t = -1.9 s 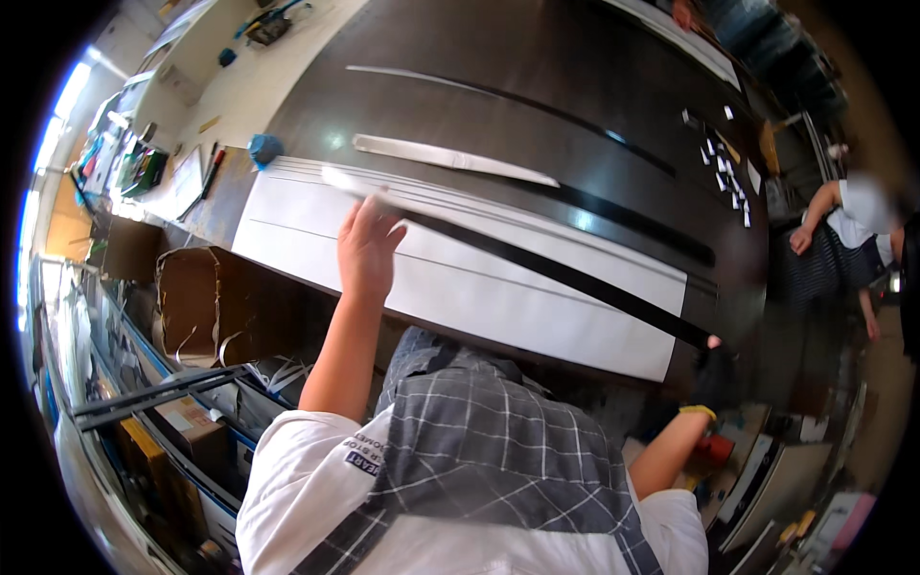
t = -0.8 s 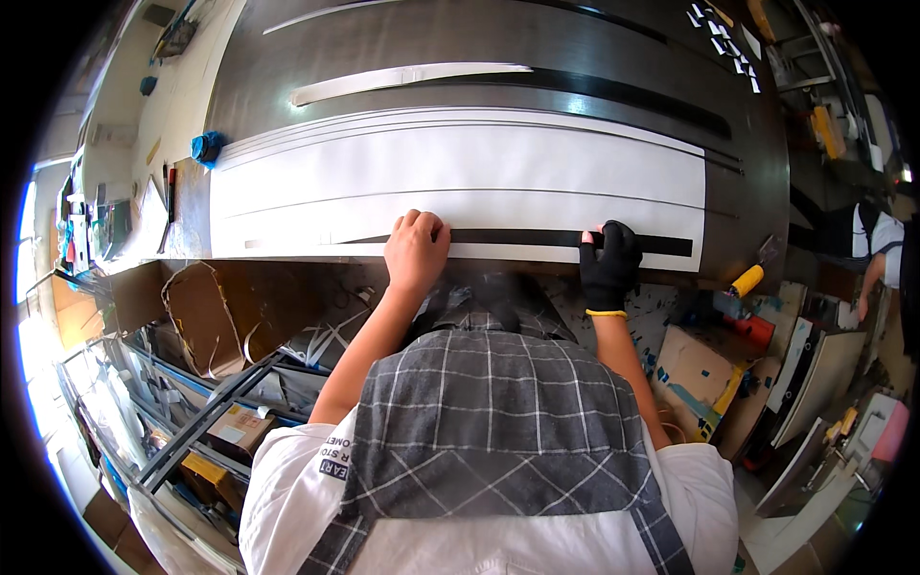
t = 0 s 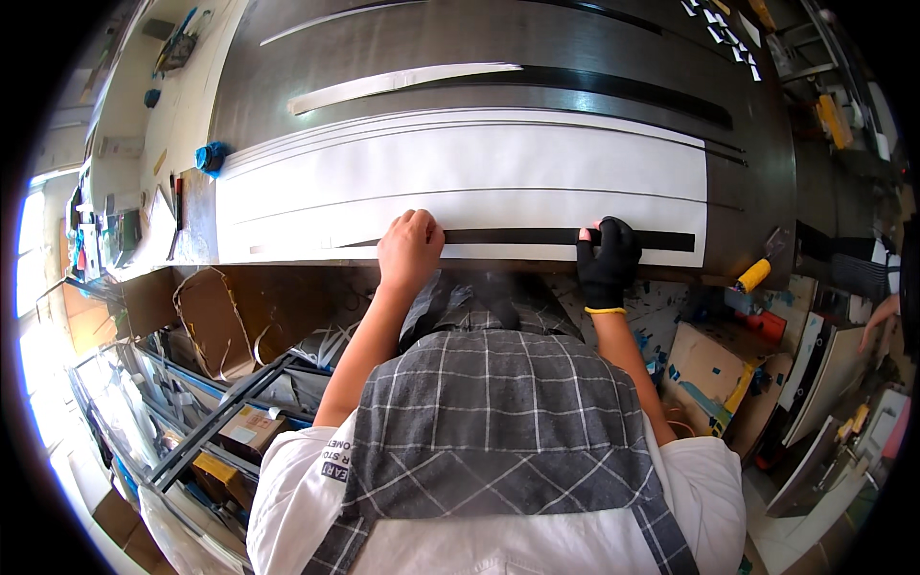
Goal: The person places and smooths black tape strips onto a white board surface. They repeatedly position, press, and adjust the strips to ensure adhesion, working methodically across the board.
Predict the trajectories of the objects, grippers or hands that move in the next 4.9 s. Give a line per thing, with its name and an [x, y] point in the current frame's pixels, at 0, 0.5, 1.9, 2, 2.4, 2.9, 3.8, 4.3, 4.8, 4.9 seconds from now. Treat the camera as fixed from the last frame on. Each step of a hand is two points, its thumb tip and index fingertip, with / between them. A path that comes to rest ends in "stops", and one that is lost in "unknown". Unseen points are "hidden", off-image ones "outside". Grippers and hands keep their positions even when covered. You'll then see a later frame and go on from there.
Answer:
black tape strip with white reverse: [484, 236] [483, 236] [484, 236] [484, 237] [484, 238] [473, 238] [503, 232] [514, 228] [491, 230] [496, 231]
narrow white backing strip: hidden hidden hidden hidden [364, 235] [346, 250] [157, 337] [225, 337] hidden hidden
left hand: [432, 229]/[424, 229] [420, 232]/[412, 236] [420, 229]/[408, 234] [397, 230]/[390, 235] [401, 243]/[373, 239] [352, 239]/[346, 246] [133, 375]/[135, 383] [255, 328]/[251, 334] [346, 299]/[345, 294] [363, 293]/[361, 286]
right hand: [585, 231]/[600, 226] [585, 231]/[599, 227] [584, 231]/[597, 228] [585, 232]/[598, 228] [585, 231]/[598, 228] [565, 239]/[596, 227] [611, 232]/[641, 226] [626, 260]/[647, 235] [622, 266]/[632, 233] [641, 258]/[644, 225]

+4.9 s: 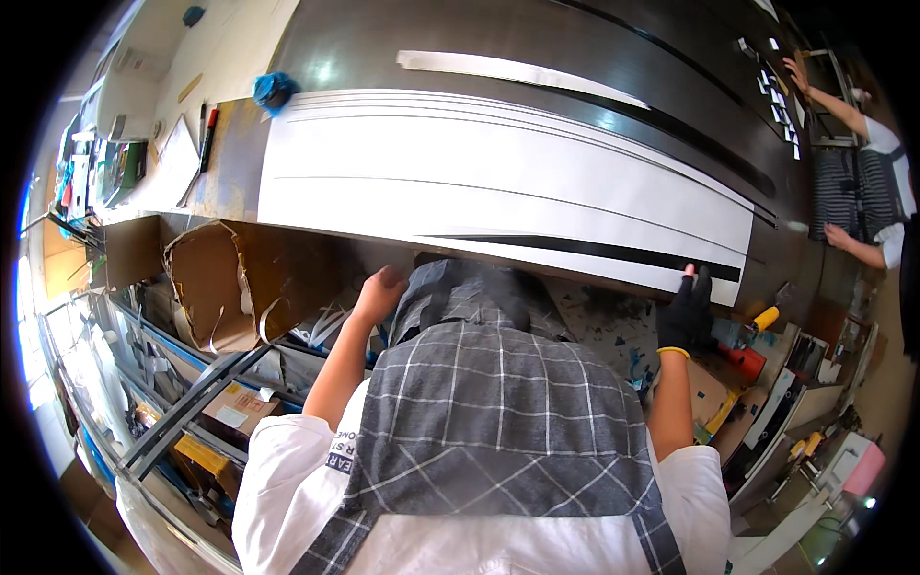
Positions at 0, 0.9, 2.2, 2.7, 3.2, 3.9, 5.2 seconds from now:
black tape strip with white reverse: [553, 243] [568, 264] [524, 225] [494, 220] [514, 230] [498, 207] [498, 219]
wide white backing strip: hidden hidden [526, 227] [477, 216] [455, 219] [430, 196] [430, 207]
left hand: [404, 282]/[400, 274] [419, 233]/[404, 212] [328, 209]/[322, 206] [333, 209]/[336, 214] [328, 210]/[335, 213] [296, 222]/[301, 219] [311, 209]/[297, 188]
right hand: [682, 294]/[693, 267] [777, 335]/[784, 323] [698, 264]/[698, 257] [517, 210]/[514, 199] [340, 205]/[348, 212] [318, 183]/[327, 177] [311, 192]/[318, 181]

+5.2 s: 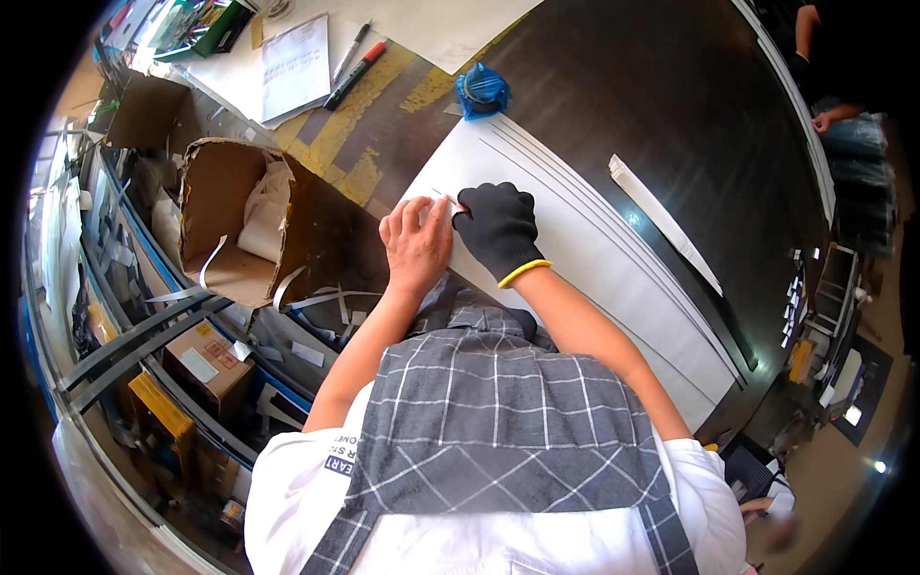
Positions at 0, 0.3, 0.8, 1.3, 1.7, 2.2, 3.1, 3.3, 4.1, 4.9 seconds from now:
black tape strip with white reverse: [578, 306] [565, 303] [575, 296] [569, 291] [568, 290] [567, 294] [609, 328] [595, 323] [632, 346] [638, 346]
wide white backing strip: [578, 306] [565, 303] [575, 296] [569, 291] [568, 290] [567, 294] [609, 328] [595, 323] [632, 346] [638, 346]
left hand: [445, 228]/[444, 200] [443, 229]/[443, 200] [435, 226]/[436, 196] [431, 224]/[433, 196] [432, 224]/[433, 195] [527, 302]/[543, 257] [500, 279]/[511, 239] unknown
right hand: [459, 215]/[468, 206] [518, 266]/[526, 252] [623, 334]/[629, 338] [618, 327]/[625, 330] [618, 326]/[626, 329] [616, 325]/[624, 328] [679, 377]/[683, 380] [679, 376]/[684, 380] [684, 379]/[690, 384] [665, 386]/[684, 373]

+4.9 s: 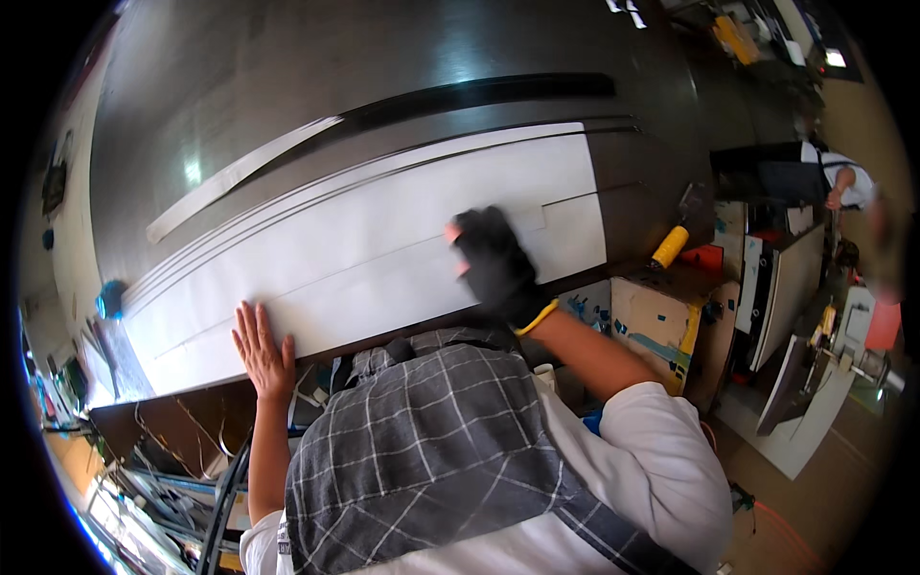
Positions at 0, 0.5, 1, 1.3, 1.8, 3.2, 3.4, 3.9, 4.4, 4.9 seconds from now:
wide white backing strip: [377, 269] [377, 269] [377, 269] [377, 269] [377, 269] [377, 269] [377, 269] [377, 269] [377, 269] [314, 265]
left hand: [286, 335]/[256, 305] [253, 337]/[220, 316] [251, 337]/[219, 315] [266, 328]/[231, 304] [420, 258]/[440, 230] [413, 250]/[438, 216] [412, 249]/[438, 216] [417, 250]/[441, 215] [413, 245]/[437, 213] [407, 248]/[430, 237]
right hand: [465, 260]/[458, 227] [415, 279]/[430, 221] [265, 360]/[254, 306] [418, 272]/[444, 220] [493, 218]/[511, 204] [454, 243]/[474, 222] [446, 253]/[467, 234] [449, 249]/[468, 220] [484, 211]/[491, 212] [427, 259]/[450, 222]

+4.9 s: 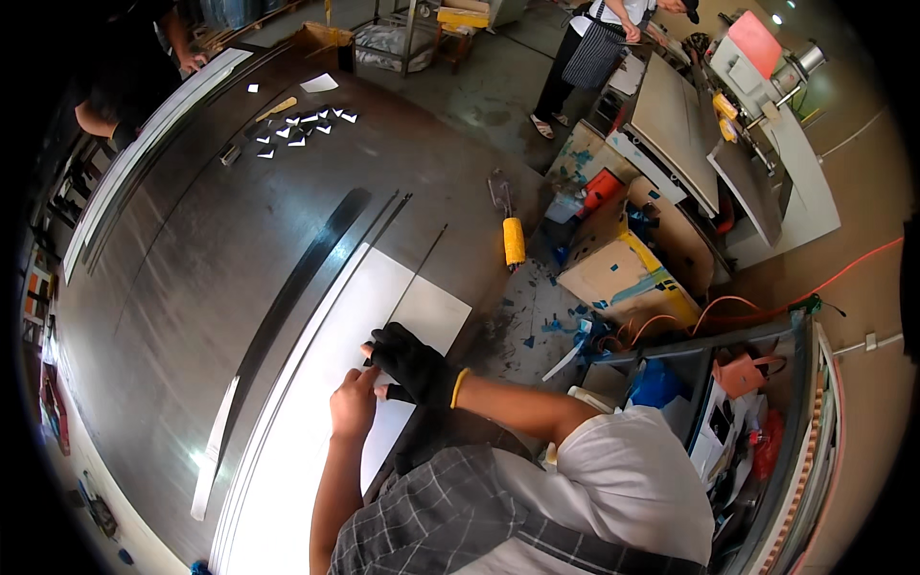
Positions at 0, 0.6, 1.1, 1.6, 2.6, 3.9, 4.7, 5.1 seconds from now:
black tape strip with white reverse: [316, 457] [316, 457] [316, 457] [316, 457] [316, 457] [316, 457] [353, 424] [340, 444]
thin black rod: [341, 395] [341, 395] [341, 395] [341, 395] [341, 395] [341, 395] [371, 386] [354, 411]
small sealing iron with yellow handle: [510, 227] [510, 227] [509, 223] [516, 235] [337, 533] [424, 367] [524, 227] [524, 227]
wide white backing strip: [322, 443] [293, 536] [298, 523] [297, 523] outside hidden hidden hidden
left hand: [370, 388]/[378, 370] [285, 556]/[282, 559] [299, 526]/[295, 531] [307, 537]/[301, 530] outside [366, 568]/[371, 569] [408, 522]/[412, 525] [444, 456]/[437, 464]
right hand: [382, 383]/[373, 349] [470, 266]/[491, 234] [499, 238]/[526, 220] [500, 250]/[516, 244] [374, 534]/[373, 518] [442, 388]/[450, 364] [447, 254]/[438, 244] [448, 251]/[445, 245]

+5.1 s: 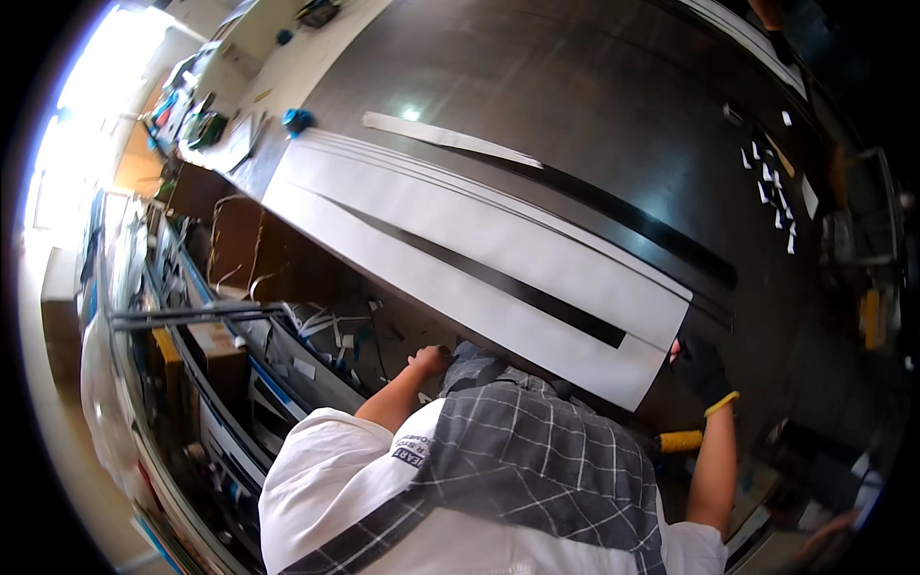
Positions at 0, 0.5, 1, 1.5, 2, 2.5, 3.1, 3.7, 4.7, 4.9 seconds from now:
black tape strip with white reverse: [460, 262] [461, 220] [474, 260] [439, 245] [498, 272] stops
thin black rod: [496, 270] [495, 225] [513, 283] [483, 268] [538, 295] stops
left hand: [456, 360]/[447, 353] [455, 375]/[445, 370] [456, 362]/[454, 363] [402, 232]/[399, 230] [328, 199]/[324, 200] [377, 234]/[367, 236] [385, 232]/[382, 217] [389, 222]/[384, 220] [305, 181]/[301, 182] [358, 217]/[355, 211]
right hand: [672, 359]/[678, 355] [667, 318]/[672, 315] [684, 378]/[690, 371] [561, 335]/[573, 330] [504, 324]/[516, 323] [533, 315]/[539, 325] [531, 312]/[536, 323] [532, 314]/[536, 324] [552, 328]/[555, 338] [537, 313]/[545, 316]

